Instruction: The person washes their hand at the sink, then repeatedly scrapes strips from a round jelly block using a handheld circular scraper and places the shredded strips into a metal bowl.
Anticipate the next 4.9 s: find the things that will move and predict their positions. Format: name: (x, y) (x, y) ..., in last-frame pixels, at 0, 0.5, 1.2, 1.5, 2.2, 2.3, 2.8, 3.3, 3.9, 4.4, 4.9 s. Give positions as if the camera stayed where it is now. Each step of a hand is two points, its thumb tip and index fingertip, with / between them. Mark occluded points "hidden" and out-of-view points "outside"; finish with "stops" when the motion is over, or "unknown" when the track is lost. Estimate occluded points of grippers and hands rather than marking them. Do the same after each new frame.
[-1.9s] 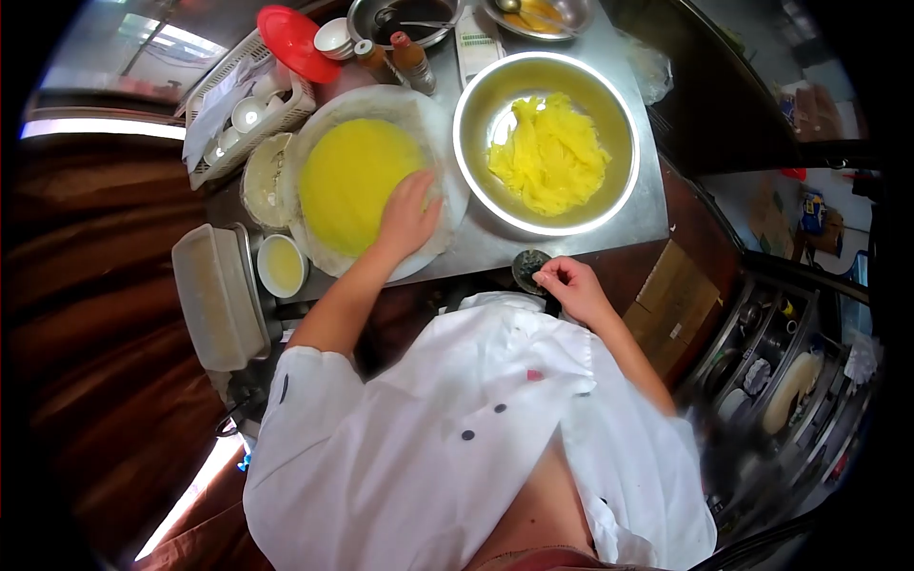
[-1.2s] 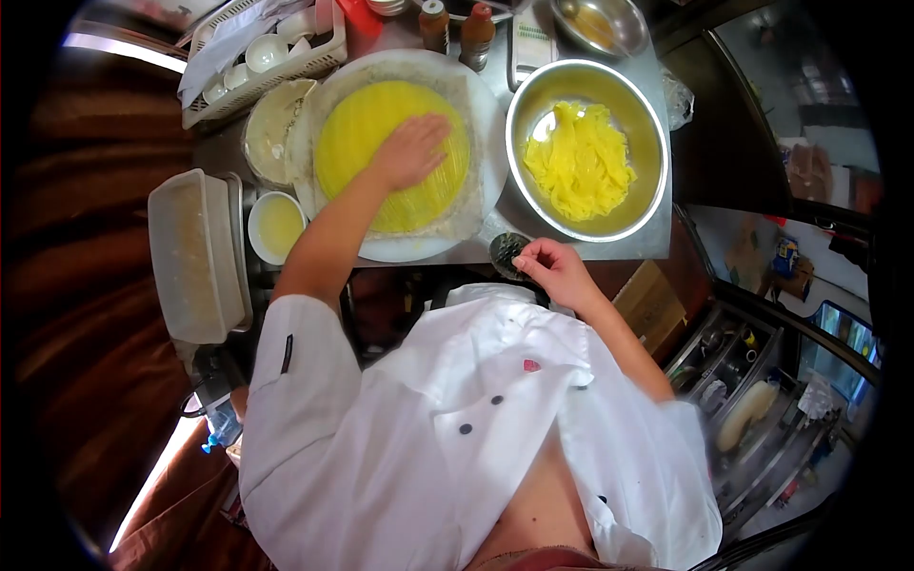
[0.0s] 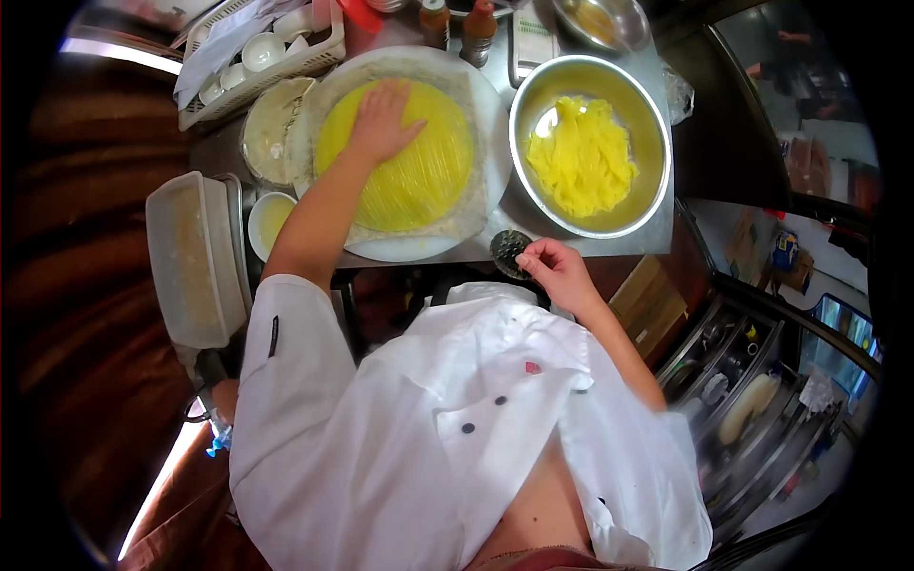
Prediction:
round perforated metal scraper: (511, 253) (508, 252) (506, 252) (487, 249) (442, 234) (413, 231) (294, 232) (276, 217) (273, 239) (396, 115) (431, 104)
left hand: (420, 121)/(406, 85) (433, 105)/(417, 80) (410, 129)/(418, 122) (428, 107)/(435, 97) (283, 237)/(283, 232) (288, 231)/(288, 227) (273, 231)/(276, 221) (252, 249)/(253, 239) (254, 238)/(258, 237) (387, 126)/(378, 113) (419, 119)/(413, 100)
right hand: (520, 260)/(524, 262) (516, 259)/(520, 262) (514, 260)/(516, 263) (495, 256)/(498, 259) (448, 237)/(457, 241) (419, 234)/(430, 237) (297, 242)/(307, 234) (289, 228)/(294, 227) (267, 221)/(274, 229) (397, 116)/(400, 124) (427, 115)/(436, 118)

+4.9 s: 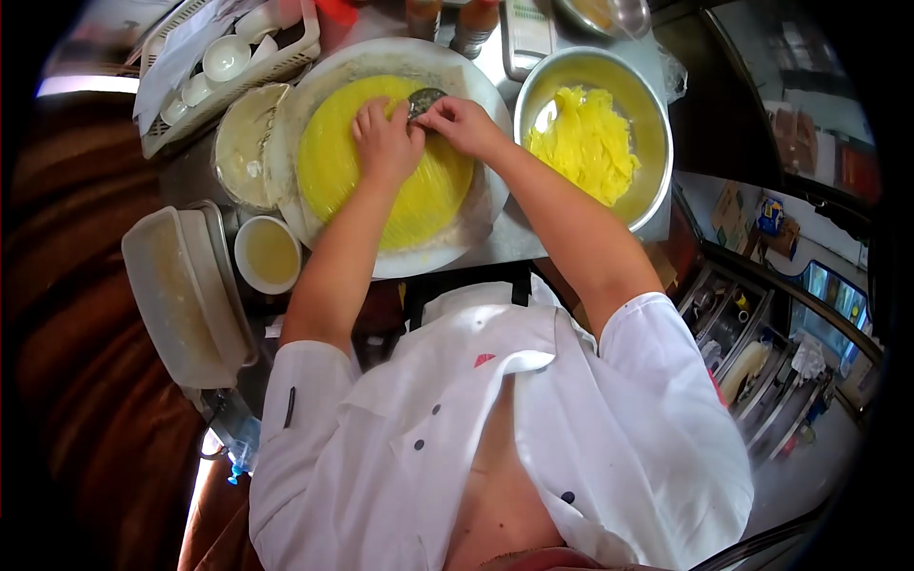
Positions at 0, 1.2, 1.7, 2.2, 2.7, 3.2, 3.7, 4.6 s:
round perforated metal scraper: (426, 107) (484, 172) (604, 212) (404, 104) (389, 86) (408, 141) (434, 204) (426, 195)
bunch of yellow jelly strips: hidden (476, 158) (593, 214) hidden hidden hidden hidden hidden
bunch of yellow jelly strips: hidden hidden hidden hidden hidden (400, 126) (400, 126) (416, 143)
left hand: (413, 125)/(405, 104) (395, 215)/(384, 196) (388, 192)/(377, 170) (387, 117)/(376, 101) (374, 103)/(369, 81) (390, 152)/(385, 133) (415, 213)/(410, 196) (400, 112)/(420, 110)
right hand: (422, 120)/(431, 121) (495, 192)/(498, 192) (621, 189)/(616, 205) (403, 113)/(413, 116) (381, 99)/(394, 103) (402, 148)/(414, 151) (429, 214)/(442, 214) (427, 196)/(438, 191)

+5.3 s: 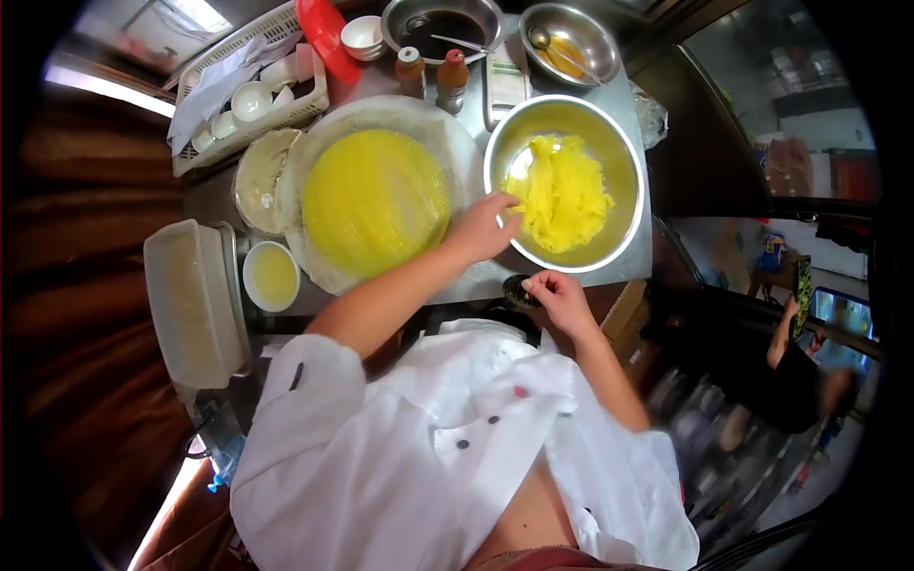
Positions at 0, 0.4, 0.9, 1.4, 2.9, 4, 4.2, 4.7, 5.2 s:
round perforated metal scraper: (521, 291) (385, 186) (359, 134) (372, 172) (436, 273) (596, 315) (643, 298) (584, 236) (464, 259)
bunch of yellow jelly strips: hidden hidden hidden (365, 156) (365, 156) (498, 172) (614, 231) hidden hidden
left hand: (518, 217)/(514, 202) (377, 197)/(366, 186) (352, 147)/(344, 133) (361, 184)/(353, 173) (392, 158)/(376, 135) (511, 171)/(503, 165) (612, 215)/(618, 199) (409, 266)/(406, 255) (372, 216)/(366, 190)
right hand: (526, 285)/(528, 292) (387, 188)/(396, 189) (352, 143)/(363, 145) (364, 181)/(376, 182) (430, 284)/(444, 282) (606, 317)/(604, 317) (654, 303)/(650, 301) (597, 223)/(590, 234) (485, 250)/(479, 260)

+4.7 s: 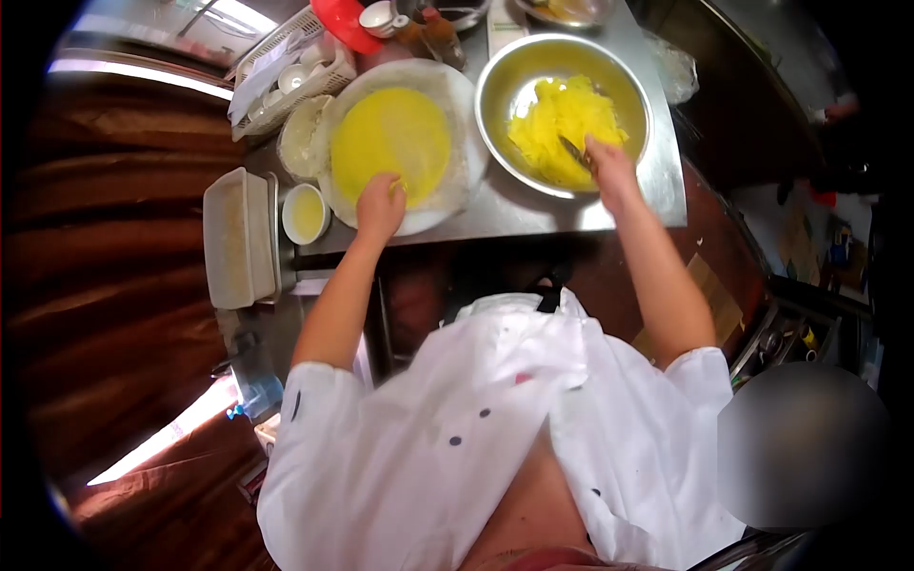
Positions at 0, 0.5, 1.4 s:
round perforated metal scraper: (576, 153) (438, 168) (304, 204)
left hand: (400, 185)/(399, 176) (381, 153)/(376, 132) (303, 212)/(305, 206)
right hand: (586, 137)/(583, 151) (454, 156)/(451, 168) (307, 212)/(307, 208)

